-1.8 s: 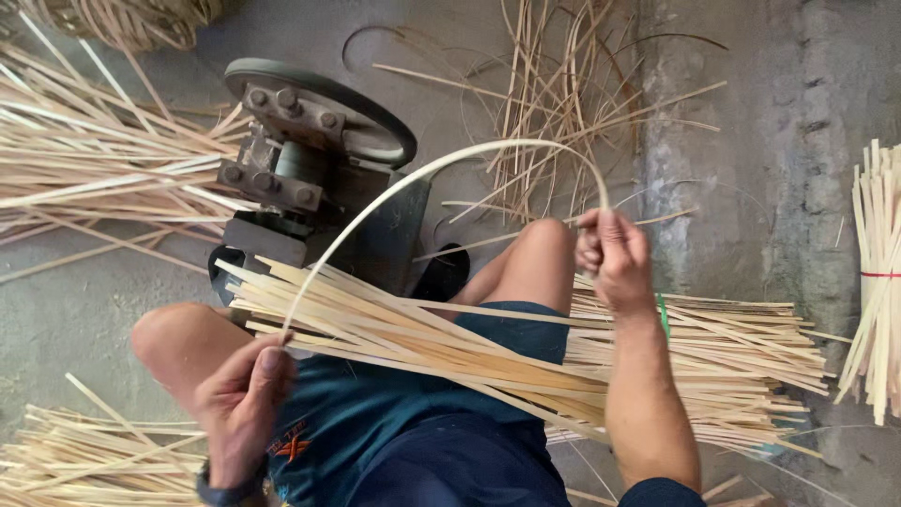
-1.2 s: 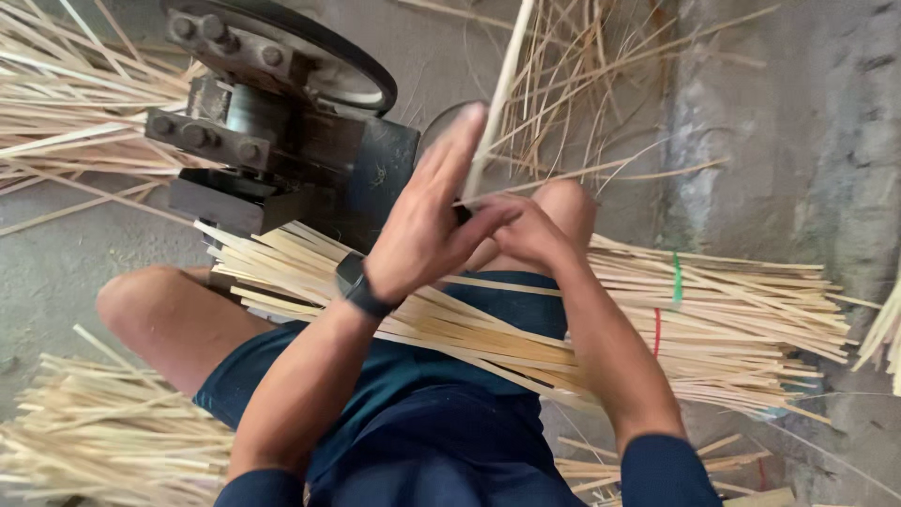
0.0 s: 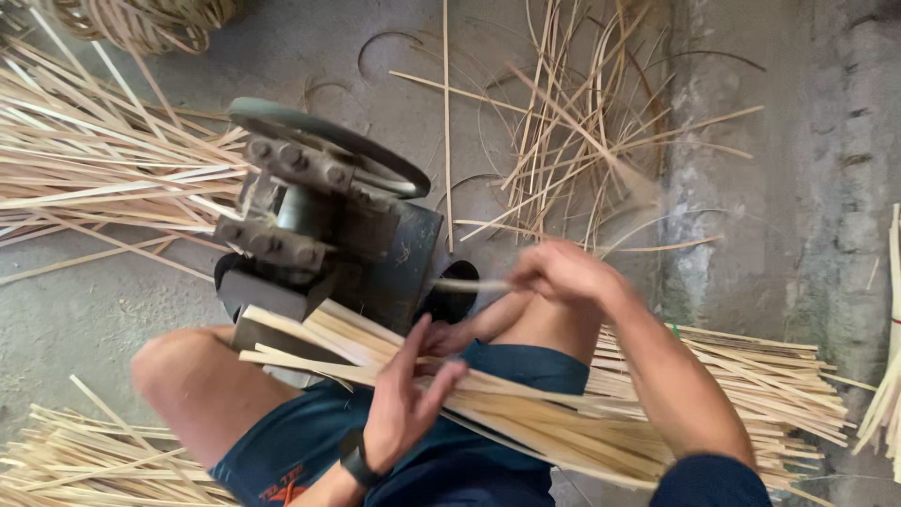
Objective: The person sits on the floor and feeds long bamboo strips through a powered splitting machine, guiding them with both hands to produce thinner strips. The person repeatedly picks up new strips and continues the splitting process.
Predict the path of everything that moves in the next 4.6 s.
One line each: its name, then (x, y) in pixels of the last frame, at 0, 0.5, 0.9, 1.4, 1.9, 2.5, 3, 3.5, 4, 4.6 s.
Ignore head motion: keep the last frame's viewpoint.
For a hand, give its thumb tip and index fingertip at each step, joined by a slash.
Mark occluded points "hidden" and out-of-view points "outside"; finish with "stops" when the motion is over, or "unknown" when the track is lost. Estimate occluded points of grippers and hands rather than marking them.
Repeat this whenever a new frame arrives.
pale bamboo strip: (500, 286) (513, 290) (540, 194) (521, 325) (444, 379) (525, 304) (436, 271) (150, 177) hidden hidden
tan bamboo strip: hidden hidden hidden hidden hidden hidden hidden hidden (602, 305) (385, 233)
left hand: (467, 381)/(431, 312) (340, 342)/(348, 326) (349, 361)/(374, 355) (353, 377)/(363, 371) (372, 366)/(369, 346) (332, 369)/(304, 344) (337, 355)/(299, 333) (268, 306)/(224, 289) (194, 171)/(184, 164) (216, 166)/(177, 164)
right hand: (529, 283)/(514, 282) (654, 239)/(651, 246) (667, 235)/(645, 252) (650, 274)/(701, 232) (558, 333)/(556, 302) (471, 266)/(468, 252) (428, 299)/(428, 281) (545, 314)/(534, 292) (562, 289)/(556, 268) (504, 277)/(510, 270)

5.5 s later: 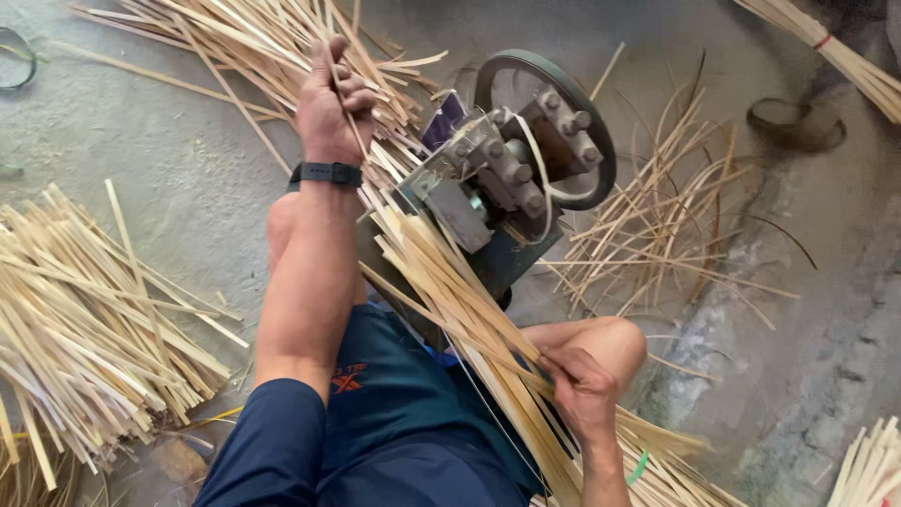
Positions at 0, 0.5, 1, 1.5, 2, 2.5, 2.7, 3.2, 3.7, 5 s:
tan bamboo strip: (542, 373) (549, 350) (672, 387) (523, 220) (405, 57) (402, 53) (390, 28) (472, 101) (617, 228) (736, 240)
left hand: (307, 46)/(335, 42) (328, 36)/(289, 34) (357, 57)/(341, 51) (399, 64)/(362, 60) (430, 69)/(398, 55) outside outside outside (370, 223)/(358, 249) (725, 228)/(719, 168)
right hand: (545, 361)/(545, 351) (562, 369)/(565, 357) (649, 360)/(655, 349) (599, 309)/(602, 302) (549, 329)/(552, 315) (569, 344)/(578, 326) (575, 346)/(582, 330) (589, 374)/(595, 357) (739, 236)/(797, 193) (572, 357)/(580, 349)

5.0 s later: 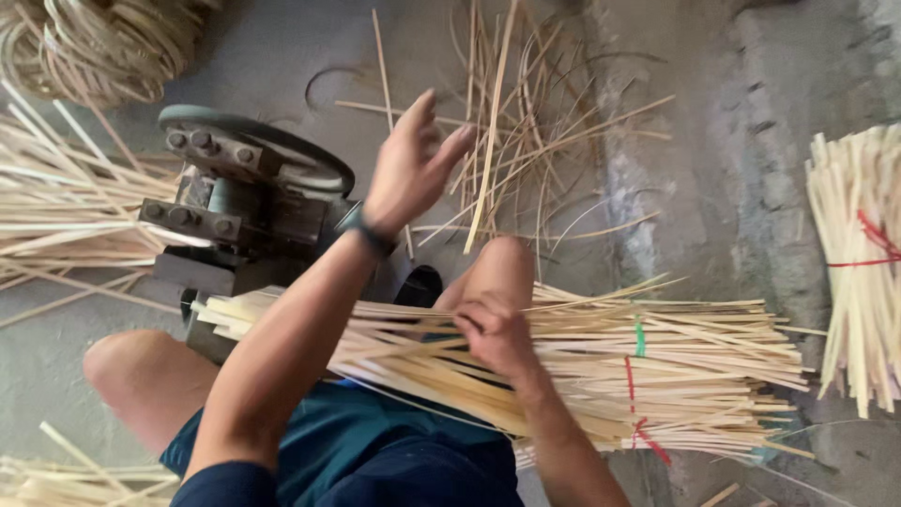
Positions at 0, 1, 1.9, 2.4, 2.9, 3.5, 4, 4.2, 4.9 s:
pale bamboo strip: (472, 327) (546, 270) (344, 227) hidden hidden hidden hidden hidden hidden
pale bamboo strip: hidden hidden (399, 315) (524, 287) (476, 279) (398, 255) hidden hidden hidden
pale bamboo strip: hidden hidden hidden hidden hidden hidden (518, 260) (426, 268) (94, 211)
left hand: (467, 133)/(426, 87) (121, 240)/(120, 231) (139, 212)/(143, 206) (143, 212)/(147, 207) (142, 212)/(146, 206) (145, 214)/(151, 208) (136, 213)/(151, 210) stops
right hand: (454, 320)/(456, 309) (508, 274)/(509, 260) (395, 321)/(393, 312) (468, 265)/(478, 265) (413, 256)/(419, 256) (442, 262)/(446, 263) (449, 251)/(451, 249) (432, 267)/(437, 261) (419, 316)/(420, 304)

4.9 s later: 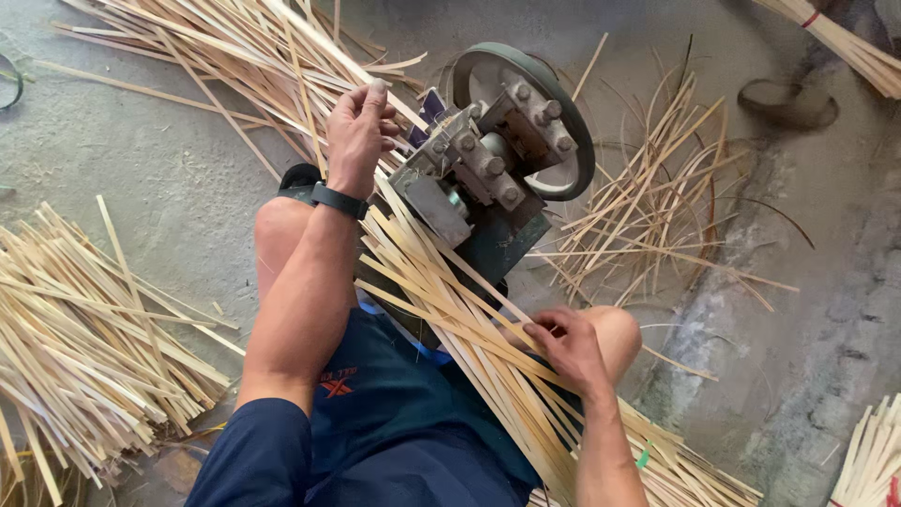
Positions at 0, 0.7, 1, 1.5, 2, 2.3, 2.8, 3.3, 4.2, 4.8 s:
pale bamboo strip: (535, 331) (612, 363) (608, 343) (629, 335) (556, 265) (516, 231) (417, 113) hidden hidden hidden
pale bamboo strip: hidden hidden hidden hidden hidden hidden (552, 341) (585, 336) (551, 271) (349, 83)
pale bamboo strip: hidden hidden hidden (519, 353) (519, 353) (519, 353) (519, 353) (590, 386) (630, 353) hidden
left hand: (377, 84)/(382, 94) (368, 86)/(364, 81) (366, 90)/(367, 89) (385, 94)/(384, 95) (391, 100)/(388, 102) (394, 97)/(393, 100) (409, 90)/(418, 102) (310, 58)/(322, 47) (389, 81)/(387, 92) (391, 92)/(384, 89)
right hand: (534, 325)/(537, 314) (587, 348)/(592, 341) (600, 338)/(602, 331) (575, 272)/(577, 266) (573, 284)/(570, 287) (565, 298)/(559, 310) (549, 337)/(548, 331) (583, 341)/(584, 326) (580, 307)/(583, 301) (581, 389)/(583, 381)

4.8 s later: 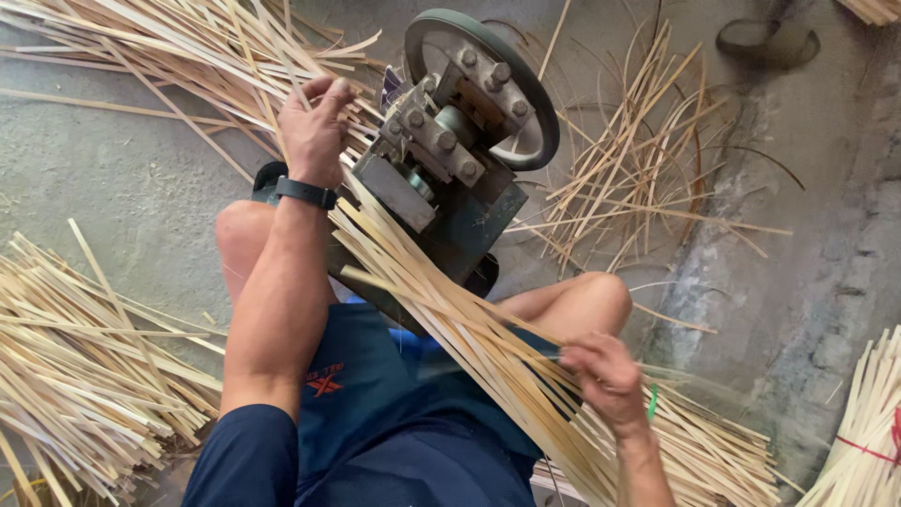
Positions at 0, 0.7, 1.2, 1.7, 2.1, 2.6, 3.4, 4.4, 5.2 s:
pale bamboo strip: (570, 352) (570, 288) (347, 88) hidden hidden hidden hidden hidden hidden
tan bamboo strip: hidden hidden (559, 334) (648, 315) (584, 293) (500, 210) hidden hidden hidden
pale bamboo strip: hidden hidden hidden hidden hidden hidden (576, 305) (571, 280) (310, 83)
left hand: (337, 82)/(330, 80) (316, 68)/(321, 79) stops
right hand: (567, 360)/(568, 352) (530, 248)/(533, 241) (551, 324)/(547, 304) (587, 269)/(589, 264) (536, 250)/(536, 246) (535, 243)/(533, 239) (565, 300)/(561, 297) (560, 271)/(562, 263) (545, 321)/(541, 316)

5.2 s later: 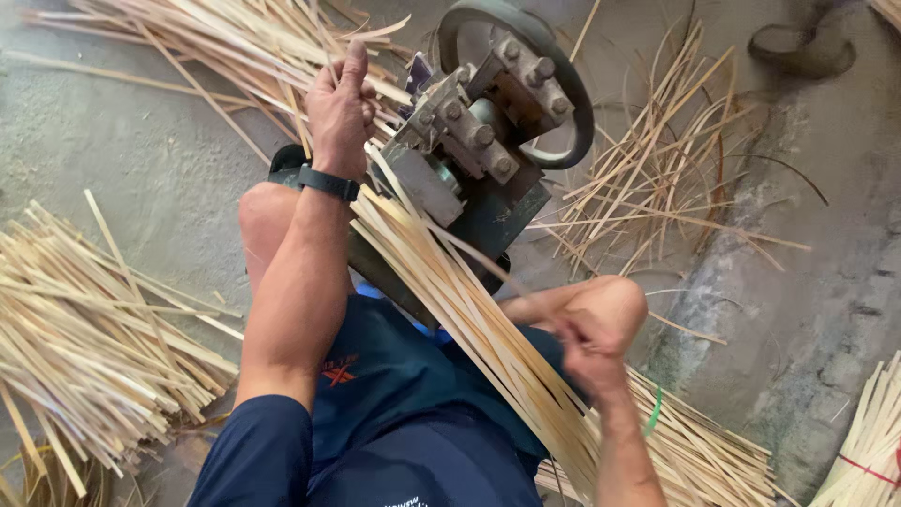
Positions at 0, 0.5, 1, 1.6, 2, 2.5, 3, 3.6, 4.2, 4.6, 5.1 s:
pale bamboo strip: (556, 321) (652, 322) (498, 184) (319, 54) hidden hidden hidden hidden hidden hidden hidden
pale bamboo strip: hidden hidden hidden (557, 325) (663, 332) (576, 268) (501, 189) (321, 36) (287, 79) (287, 52) (311, 92)
pale bamboo strip: hidden hidden hidden hidden hidden hidden hidden (524, 309) (647, 319) hidden hidden
pale bamboo strip: hidden hidden hidden hidden (512, 312) (512, 312) (512, 312) (512, 312) (512, 312) (527, 295) (562, 303)
left hand: (353, 47)/(363, 66) (359, 47)/(366, 59) (369, 53)/(367, 62) (366, 49)/(370, 60) (309, 39)/(319, 51) (333, 45)/(335, 52) (388, 69)/(393, 77) (340, 42)/(347, 52) (261, 30)/(288, 39) (266, 23)/(289, 33) (295, 45)/(308, 54)
right hand: (561, 324)/(558, 319) (590, 264)/(589, 261) (548, 280)/(538, 286) (548, 318)/(547, 307) (662, 331)/(665, 330) (584, 273)/(585, 269) (580, 291)/(574, 301) (531, 315)/(532, 309) (660, 328)/(668, 323) (705, 320)/(707, 316) (557, 308)/(553, 294)

